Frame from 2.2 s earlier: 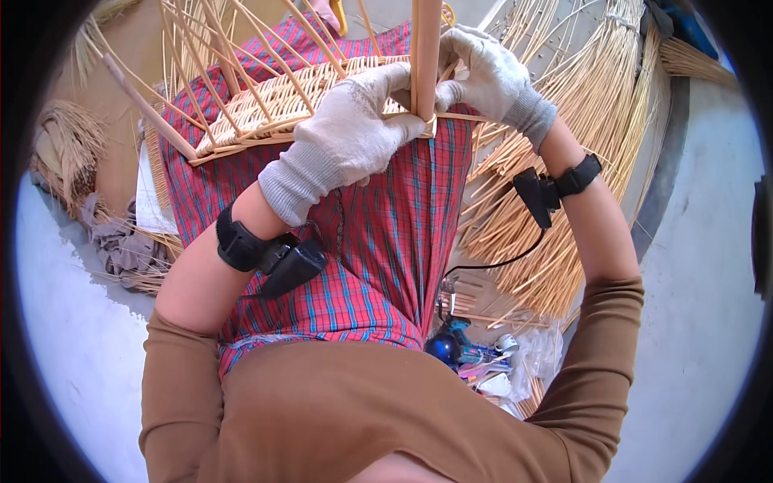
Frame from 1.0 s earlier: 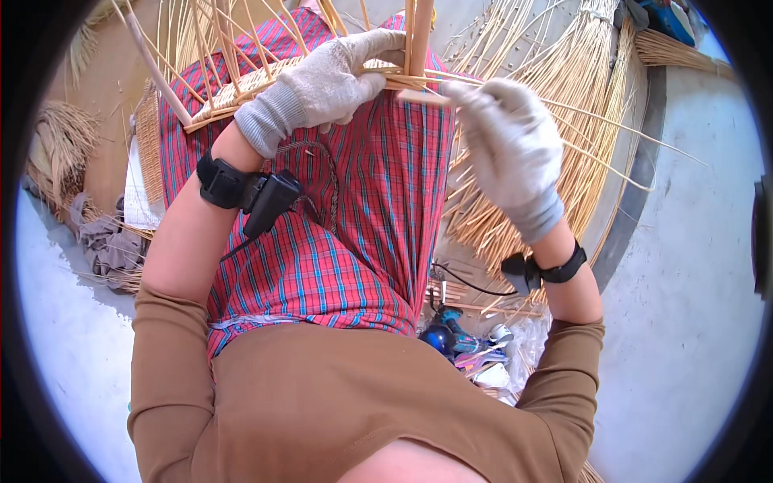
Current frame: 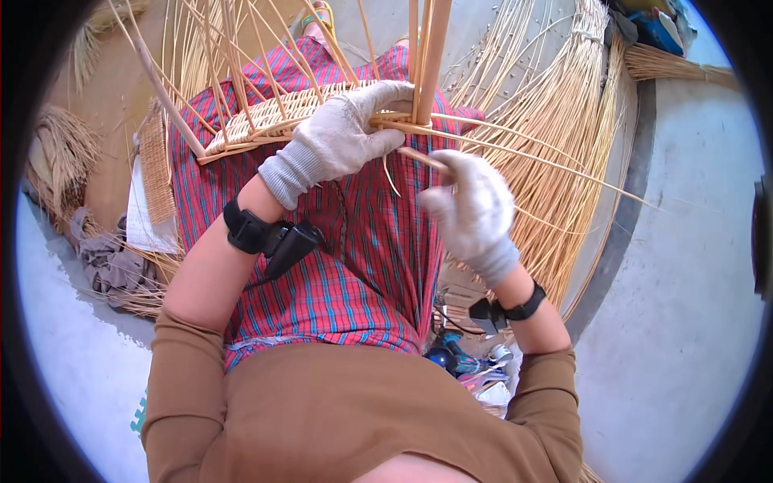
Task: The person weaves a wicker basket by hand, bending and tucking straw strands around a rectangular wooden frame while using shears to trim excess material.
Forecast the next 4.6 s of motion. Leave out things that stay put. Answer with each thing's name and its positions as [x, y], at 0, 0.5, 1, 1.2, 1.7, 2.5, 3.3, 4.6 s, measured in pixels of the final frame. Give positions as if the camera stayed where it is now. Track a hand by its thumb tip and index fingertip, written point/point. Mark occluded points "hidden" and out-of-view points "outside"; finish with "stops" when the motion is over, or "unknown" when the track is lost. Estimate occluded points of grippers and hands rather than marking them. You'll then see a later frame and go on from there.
wicker basket with wooden frame: [302, 109] [304, 110] [301, 108] [296, 113] [299, 110] [305, 106] [326, 94] [301, 129]
long straw strand: [519, 209] [501, 221] [558, 214] [551, 192] [547, 174] [546, 155] [553, 102] [542, 243]
left hand: [399, 138]/[416, 95] [409, 134]/[420, 97] [411, 132]/[423, 95] [410, 133]/[420, 94] [410, 128]/[420, 95] [443, 95]/[426, 87] [423, 125]/[424, 96] [420, 170]/[427, 142]
right hand: [426, 182]/[437, 162] [415, 161]/[426, 138] [466, 174]/[462, 147] [485, 173]/[479, 144] [452, 147]/[451, 136] [442, 136]/[444, 123] [445, 117]/[470, 107] [459, 192]/[454, 170]

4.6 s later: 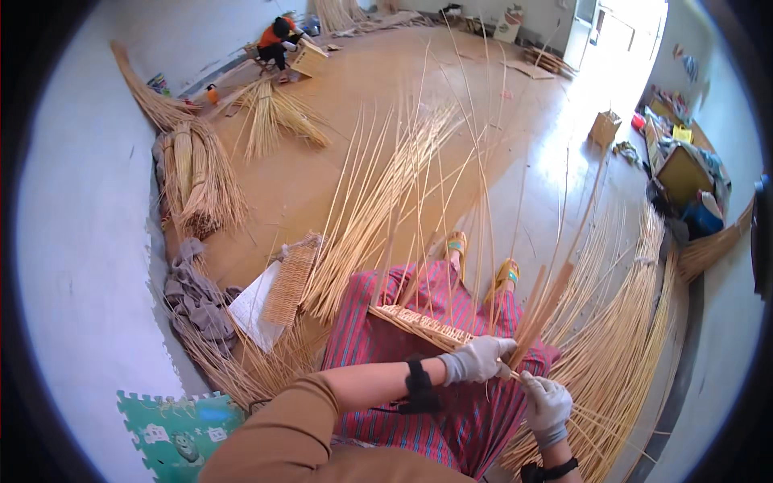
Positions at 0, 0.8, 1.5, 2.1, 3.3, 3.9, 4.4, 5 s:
wicker basket with wooden frame: [444, 328] [450, 338] [446, 336] [451, 337] [465, 342] [462, 340] [458, 337] [450, 334]
long straw strand: [574, 417] [562, 403] [555, 387] [550, 383] [540, 319] [543, 308] [546, 359] [535, 412]
left hand: [506, 372]/[514, 356] [491, 390]/[506, 381] [498, 390]/[511, 384] [483, 356]/[490, 348] [467, 340]/[472, 338] [466, 339]/[472, 336] [469, 341]/[471, 340] [481, 323]/[479, 320]
right hand: [527, 387]/[528, 372] [539, 390]/[537, 379] [548, 404]/[554, 395] [543, 394]/[548, 376] [547, 313]/[532, 308] [523, 314]/[564, 297] [530, 357]/[535, 349] [517, 400]/[527, 382]

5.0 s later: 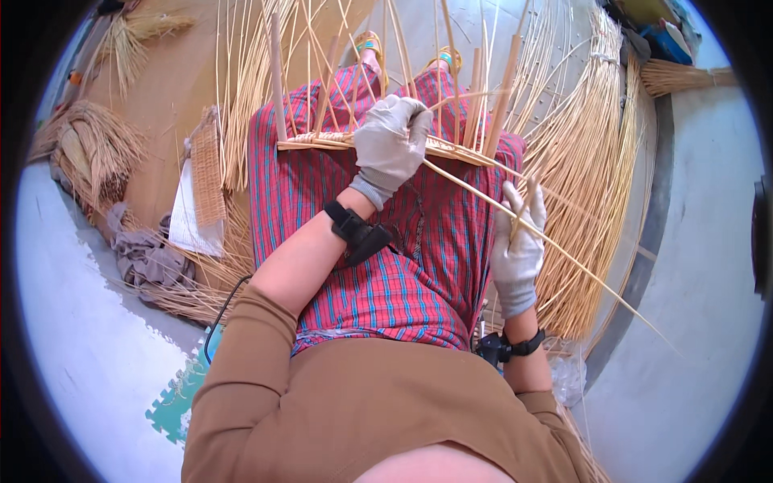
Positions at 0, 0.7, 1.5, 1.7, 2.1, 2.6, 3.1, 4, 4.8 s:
long straw strand: [531, 227] [408, 221] [372, 226] [362, 228] [243, 260] hidden hidden hidden hidden
long straw strand: hidden hidden hidden hidden hidden hidden [228, 105] [513, 201] [543, 179]
left hand: [423, 113]/[419, 110] [331, 196]/[343, 188] [247, 274]/[242, 269] [246, 247]/[243, 241] [229, 262]/[235, 263] [237, 248]/[230, 246] [238, 179]/[238, 179] [397, 212]/[391, 206] [445, 164]/[447, 139]
right hand: [503, 210]/[509, 185] [428, 245]/[424, 225] [425, 219]/[414, 208] [412, 227]/[401, 218] [432, 224]/[424, 215] [520, 214]/[515, 210] [513, 212]/[507, 214] [565, 206]/[540, 207] [502, 158]/[488, 152]

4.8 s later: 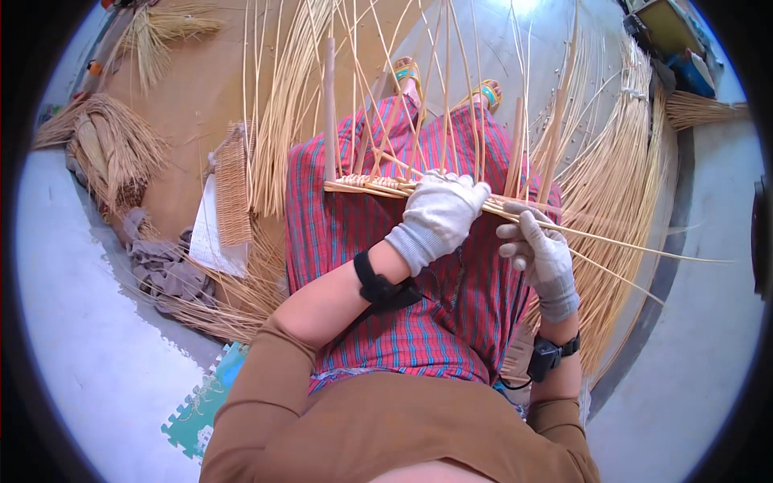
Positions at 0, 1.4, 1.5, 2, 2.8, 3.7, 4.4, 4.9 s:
wicker basket with wooden frame: [417, 185] [424, 198] [425, 196] [424, 192] [426, 194] [426, 196] [433, 198] [415, 187]
long straw strand: [568, 232] [599, 198] [605, 202] [504, 146] hidden hidden hidden hidden
left hand: [474, 212]/[477, 186] [465, 221]/[471, 199] [465, 221]/[471, 200] [490, 222]/[503, 199] [498, 224]/[506, 206] [488, 208]/[501, 194] [499, 228]/[503, 210] [493, 206]/[498, 183]
right hand: [531, 212]/[516, 202] [496, 190]/[502, 186] [496, 190]/[503, 187] [496, 187]/[506, 189] [591, 249]/[577, 242] [524, 117]/[549, 81] [513, 230]/[530, 219] [518, 208]/[529, 202]

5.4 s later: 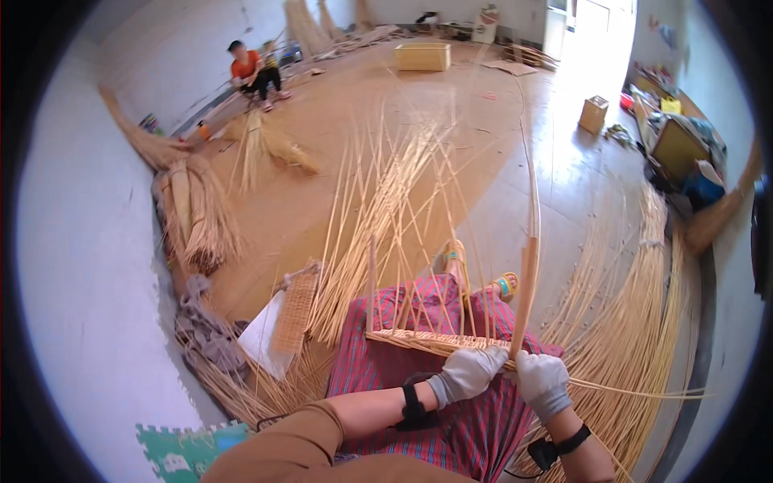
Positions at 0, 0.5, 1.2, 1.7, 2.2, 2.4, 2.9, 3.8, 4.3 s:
wicker basket with wooden frame: [437, 342] [438, 339] [442, 337] [459, 345] [468, 345] [475, 343] [482, 336] [453, 328] [487, 370]
left hand: [495, 366]/[502, 349] [524, 345]/[521, 348] [521, 337]/[513, 347] [529, 343]/[516, 355] [523, 347]/[516, 349] [520, 366]/[519, 354] [520, 360]/[524, 343] [480, 330]/[480, 320] [481, 424]/[490, 406]
right hand: [510, 371]/[523, 365] [507, 372]/[522, 366] [512, 364]/[517, 365] [519, 370]/[521, 369] [527, 377]/[530, 367] [534, 369]/[534, 360] [544, 353]/[555, 322] [520, 357]/[557, 328] [534, 411]/[544, 401]

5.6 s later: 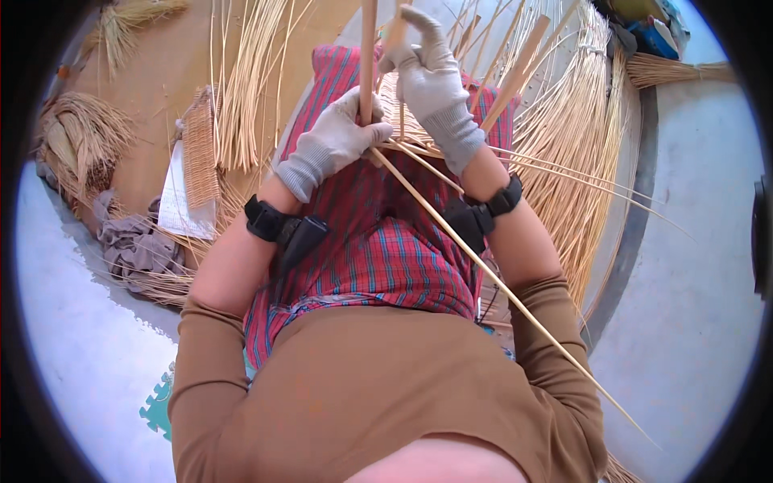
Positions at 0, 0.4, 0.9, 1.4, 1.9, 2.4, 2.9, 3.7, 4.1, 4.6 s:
wicker basket with wooden frame: [405, 115] [403, 113] [410, 113] [405, 115] [403, 117] [394, 109] [405, 113] [408, 102] [403, 107] [393, 101]
left hand: [392, 126]/[380, 116] [399, 127]/[369, 122] [393, 124]/[365, 116] [398, 121]/[367, 117] [383, 131]/[362, 110] [401, 154]/[436, 124] [416, 146]/[435, 113] [415, 140]/[431, 127] [414, 151]/[418, 127] [404, 126]/[421, 93]
right hand: [392, 51]/[403, 14] [446, 174]/[425, 139] [494, 159]/[544, 133] [493, 75]/[548, 38] [376, 18]/outside [385, 10]/[383, 6] [484, 161]/[471, 130] [414, 42]/[416, 51] [453, 184]/[444, 177] [448, 27]/outside

